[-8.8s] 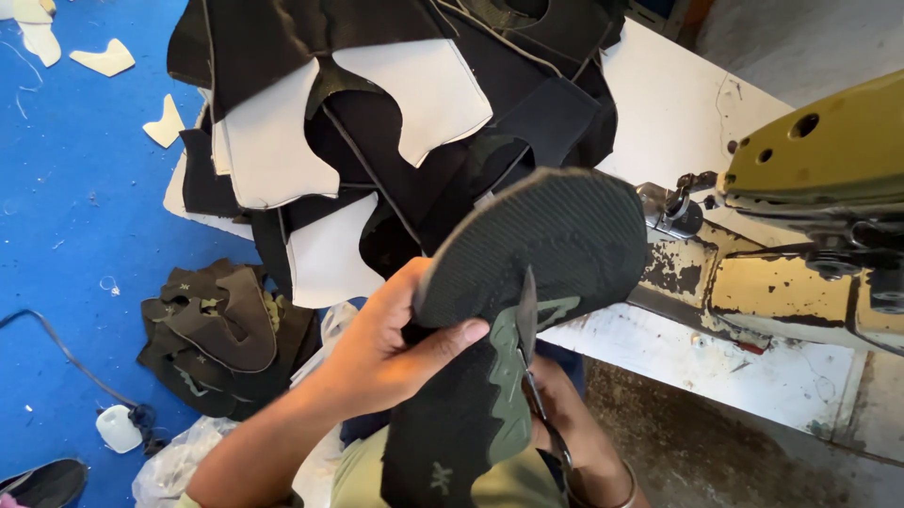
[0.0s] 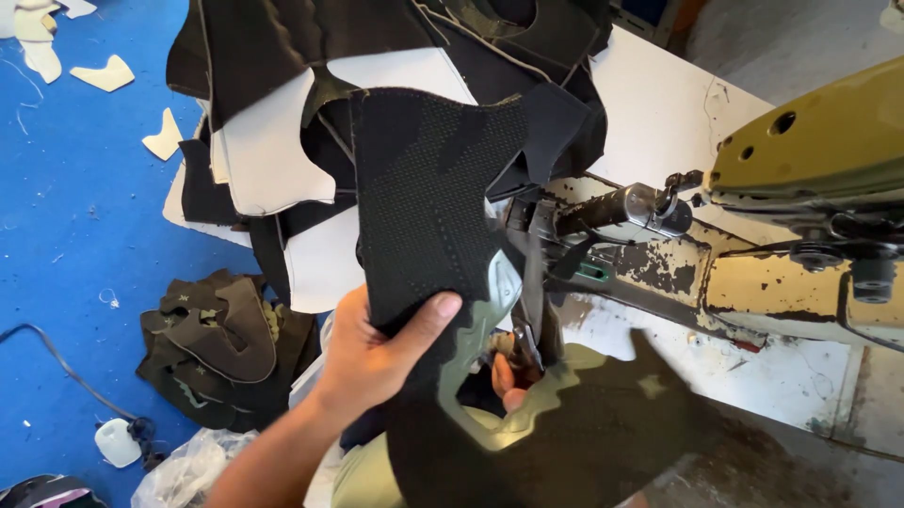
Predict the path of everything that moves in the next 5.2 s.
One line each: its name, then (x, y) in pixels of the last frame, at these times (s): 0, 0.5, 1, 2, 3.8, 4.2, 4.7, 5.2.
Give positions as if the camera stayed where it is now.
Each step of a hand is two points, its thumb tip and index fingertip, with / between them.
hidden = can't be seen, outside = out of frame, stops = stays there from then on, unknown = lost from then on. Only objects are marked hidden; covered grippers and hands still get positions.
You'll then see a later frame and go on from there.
metal scissors: hidden hidden (518, 322) (432, 382) (505, 315) (550, 347) (539, 327) (542, 418)
black shoe upper with green trim: (459, 353) (450, 356) (447, 356) (210, 393) hidden (215, 360) stops
black shoe upper with green trim: (319, 71) (319, 71) (319, 71) (319, 71) hidden (408, 238) (404, 239) (415, 202)
left hand: (444, 310)/(449, 313) (433, 304)/(436, 308) (434, 312)/(424, 325) (163, 398)/(152, 377) unknown

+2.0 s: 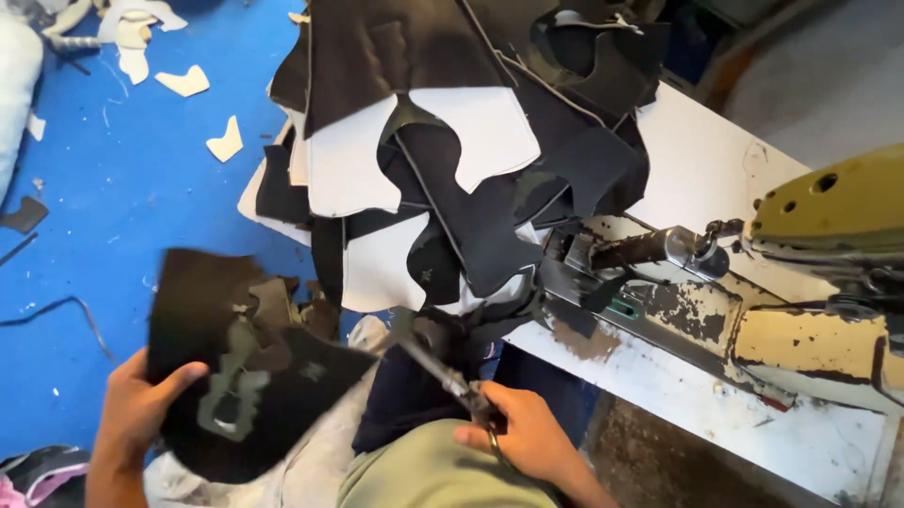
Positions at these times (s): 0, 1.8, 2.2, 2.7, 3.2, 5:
metal scissors: (455, 384) (532, 328) (572, 366) (562, 348) (557, 435) (543, 337)
black shoe upper with green trim: (243, 370) hidden (290, 309) stops
black shoe upper with green trim: (401, 92) (327, 151) (456, 240) (454, 240) (473, 205) (487, 212)
left hand: (204, 366)/(196, 346) (166, 113)/outside (405, 237)/(403, 224) (426, 274)/(433, 248) (491, 290)/(493, 269) (480, 294)/(480, 269)
right hand: (461, 432)/(482, 417) (511, 373)/(514, 380) (551, 365)/(541, 378) (548, 386)/(545, 386) (520, 415)/(515, 361) outside/(498, 488)

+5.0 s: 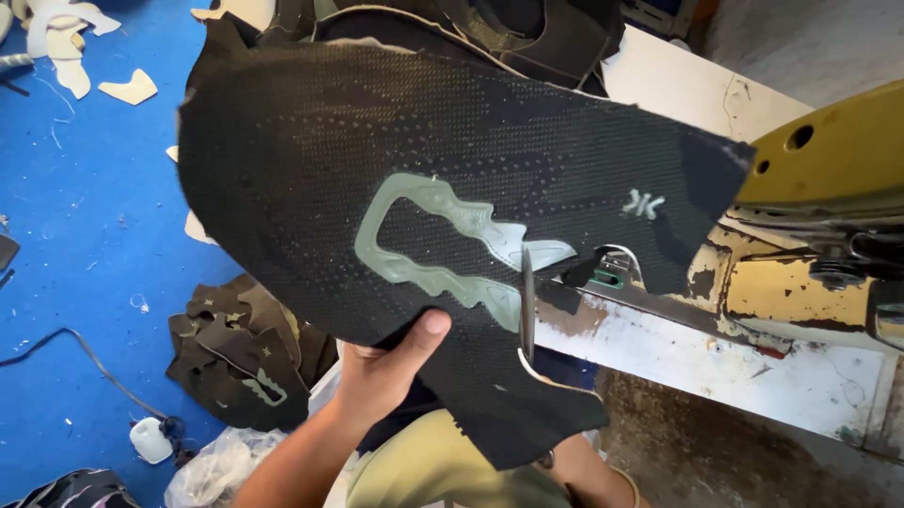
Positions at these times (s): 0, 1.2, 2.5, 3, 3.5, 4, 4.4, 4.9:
metal scissors: (528, 332) (511, 375) (509, 391) (512, 387) (525, 390) (541, 405) (540, 430) (517, 396)
black shoe upper with green trim: (431, 233) (419, 256) (468, 283) (472, 291) (474, 298) (483, 290) (470, 298) (473, 298)
left hand: (439, 321)/(435, 293) (420, 328)/(429, 301) (442, 336)/(449, 300) (440, 332)/(450, 277) (457, 354)/(468, 324) (463, 354)/(466, 322) (462, 357)/(467, 327) (439, 326)/(434, 253)
right hand: outside/(496, 495) (515, 446)/(488, 426) (515, 462)/(487, 432) (503, 454)/(510, 435) (501, 441)/(490, 407) (514, 438)/(507, 393) (500, 444)/(451, 377) (490, 444)/(490, 434)

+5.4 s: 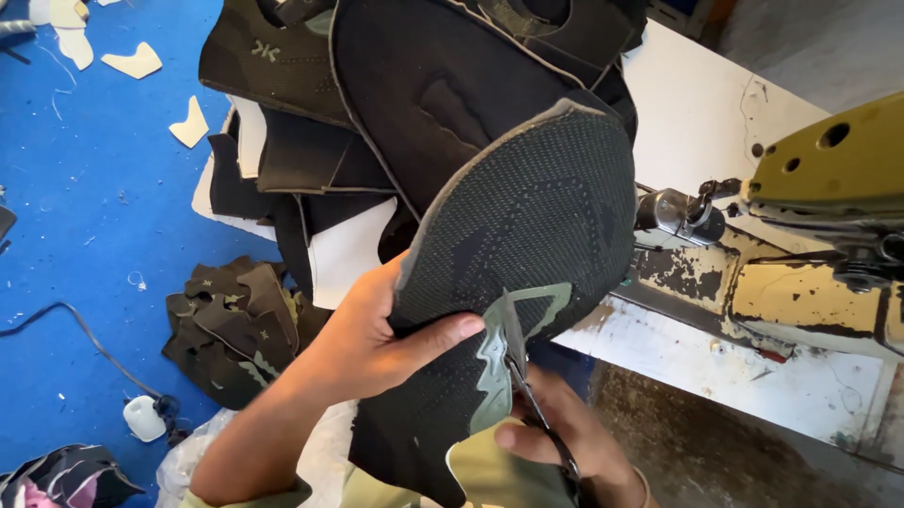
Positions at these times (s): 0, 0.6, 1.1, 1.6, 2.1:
metal scissors: (520, 381) (541, 380) (530, 371) (541, 373) (552, 336)
black shoe upper with green trim: (494, 296) (494, 288) (489, 291) (501, 304) (524, 306)
left hand: (472, 328)/(480, 277) (474, 322)/(464, 248) (464, 316)/(458, 261) (484, 325)/(490, 253) (498, 314)/(507, 231)
right hand: (506, 437)/(475, 367) (509, 428)/(485, 382) (502, 425)/(485, 399) (525, 428)/(497, 377) (558, 423)/(505, 342)

